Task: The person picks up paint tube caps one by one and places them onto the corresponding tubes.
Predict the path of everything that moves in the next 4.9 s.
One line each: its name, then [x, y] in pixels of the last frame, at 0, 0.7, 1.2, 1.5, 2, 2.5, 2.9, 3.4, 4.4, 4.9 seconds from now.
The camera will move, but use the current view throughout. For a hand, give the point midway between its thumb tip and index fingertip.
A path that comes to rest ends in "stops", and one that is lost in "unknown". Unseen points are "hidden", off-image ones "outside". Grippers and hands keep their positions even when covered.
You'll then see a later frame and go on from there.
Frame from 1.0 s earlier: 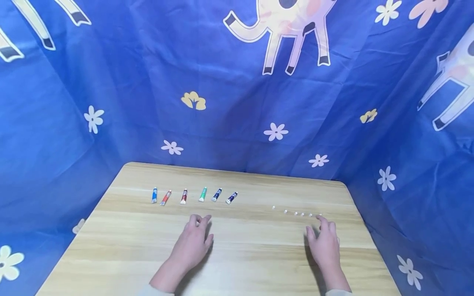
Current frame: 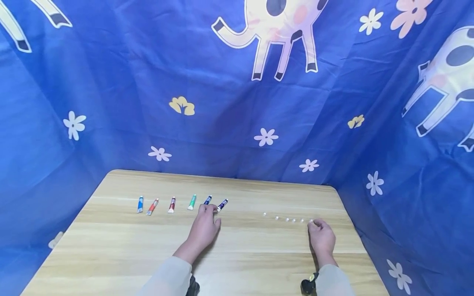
purple paint tube: [222, 205] [222, 204] [222, 205] [219, 209] [199, 223] [176, 233] [178, 240] [199, 246] [220, 253] [226, 256]
small white tube cap: [312, 221] [310, 220] [309, 217] [309, 216] [308, 219] [306, 222] [305, 224] [269, 237] [233, 251] [239, 254]
left hand: [206, 214] [207, 208] [206, 208] [203, 213] [184, 225] [162, 236] [164, 246] [185, 251] [207, 258] [212, 259]
right hand: [301, 223] [300, 221] [298, 218] [299, 218] [307, 221] [306, 223] [293, 226] [258, 240] [220, 254] [227, 256]

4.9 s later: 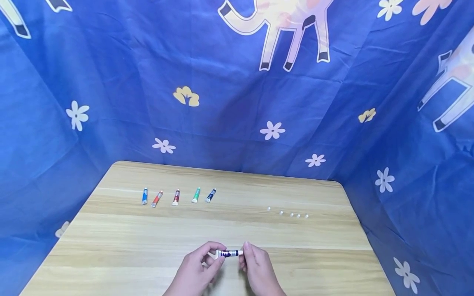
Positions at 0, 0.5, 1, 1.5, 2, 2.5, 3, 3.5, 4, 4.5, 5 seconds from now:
purple paint tube: [227, 254] [226, 252] [229, 255] [232, 257] [232, 252] [232, 225] [231, 212] stops
small white tube cap: [241, 252] [239, 251] [242, 252] [242, 251] [243, 251] [243, 225] [240, 211] stops
left hand: [214, 256] [212, 255] [217, 258] [221, 261] [218, 257] [218, 230] [217, 216] [217, 213] [217, 212] [210, 209] [196, 193]
right hand: [229, 253] [226, 255] [229, 254] [231, 255] [231, 253] [266, 232] [293, 219] [298, 216] [296, 216] [297, 216] [304, 221]

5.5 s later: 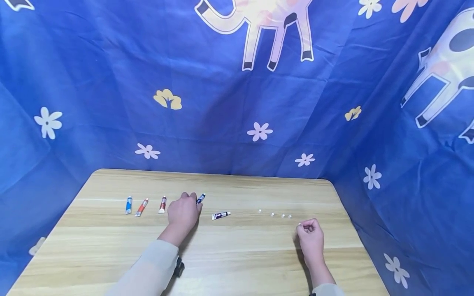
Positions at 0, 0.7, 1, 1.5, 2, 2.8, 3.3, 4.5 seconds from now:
dark blue paint tube: [201, 199] [196, 202] [191, 213] [190, 232] [209, 248] [222, 257] [222, 264] [221, 266]
small white tube cap: [299, 224] [295, 228] [290, 229] [278, 235] [249, 249] [235, 256] [236, 264] hidden
left hand: [184, 205] [181, 205] [177, 216] [175, 235] [195, 251] [208, 261] [209, 267] [207, 269]
right hand: [288, 228] [283, 229] [279, 231] [265, 237] [235, 251] [221, 258] [221, 265] [220, 268]

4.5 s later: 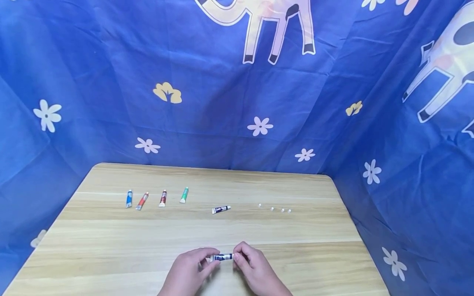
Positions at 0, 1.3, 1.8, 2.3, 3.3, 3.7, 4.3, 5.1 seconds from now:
dark blue paint tube: [221, 257] [220, 223] stops
green paint tube: [184, 195] [184, 195] [184, 195] [184, 195] [184, 195] [185, 197] [184, 200] [193, 222]
small white tube cap: [290, 210] [290, 210] [290, 210] [290, 211] [292, 208] [274, 221] [267, 225] [250, 236]
left hand: [207, 260] [204, 226] [205, 223] [205, 223] [167, 202] [167, 203] [165, 202] [176, 223]
right hand: [220, 260] [255, 227] [279, 213] [277, 211] [277, 210] [261, 221] [253, 225] [237, 236]

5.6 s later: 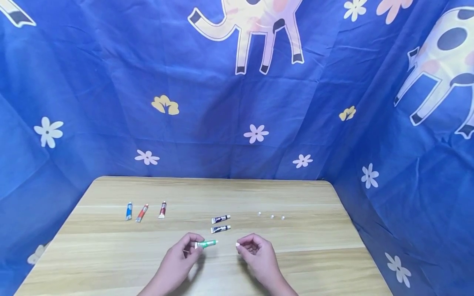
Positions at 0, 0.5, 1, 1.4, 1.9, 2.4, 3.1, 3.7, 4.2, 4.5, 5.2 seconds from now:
green paint tube: [207, 244] [216, 251] [216, 254] [219, 258] [215, 256] [220, 262] [224, 260] [217, 240] [219, 240] [218, 240] [222, 238]
small white tube cap: [238, 244] [229, 249] [228, 252] [231, 257] [228, 255] [230, 257] [234, 259] [227, 239] [228, 239] stops
left hand: [190, 248] [199, 255] [201, 258] [203, 261] [199, 261] [205, 267] [207, 263] [202, 245] [202, 244] [202, 244] [178, 234]
right hand: [224, 248] [215, 252] [214, 255] [219, 259] [212, 259] [219, 263] [223, 261] [264, 223] [272, 221] [270, 220] [274, 218]

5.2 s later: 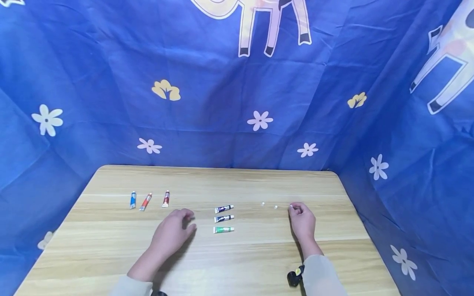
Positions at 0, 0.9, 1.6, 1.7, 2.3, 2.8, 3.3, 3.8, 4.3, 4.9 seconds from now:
dark red paint tube: [166, 199] [168, 196] [168, 194] [169, 194] [170, 197] [192, 206] [218, 219] [230, 230] stops
small white tube cap: [290, 206] [294, 208] [277, 216] [275, 218] [271, 220] [264, 220] [253, 220] [244, 225] stops
left hand: [181, 222] [155, 203] [152, 201] [152, 201] [157, 201] [180, 210] [206, 223] [218, 234] stops
right hand: [278, 208] [280, 214] [262, 223] [260, 224] [255, 226] [249, 225] [238, 228] [229, 232] [227, 233] [230, 230]

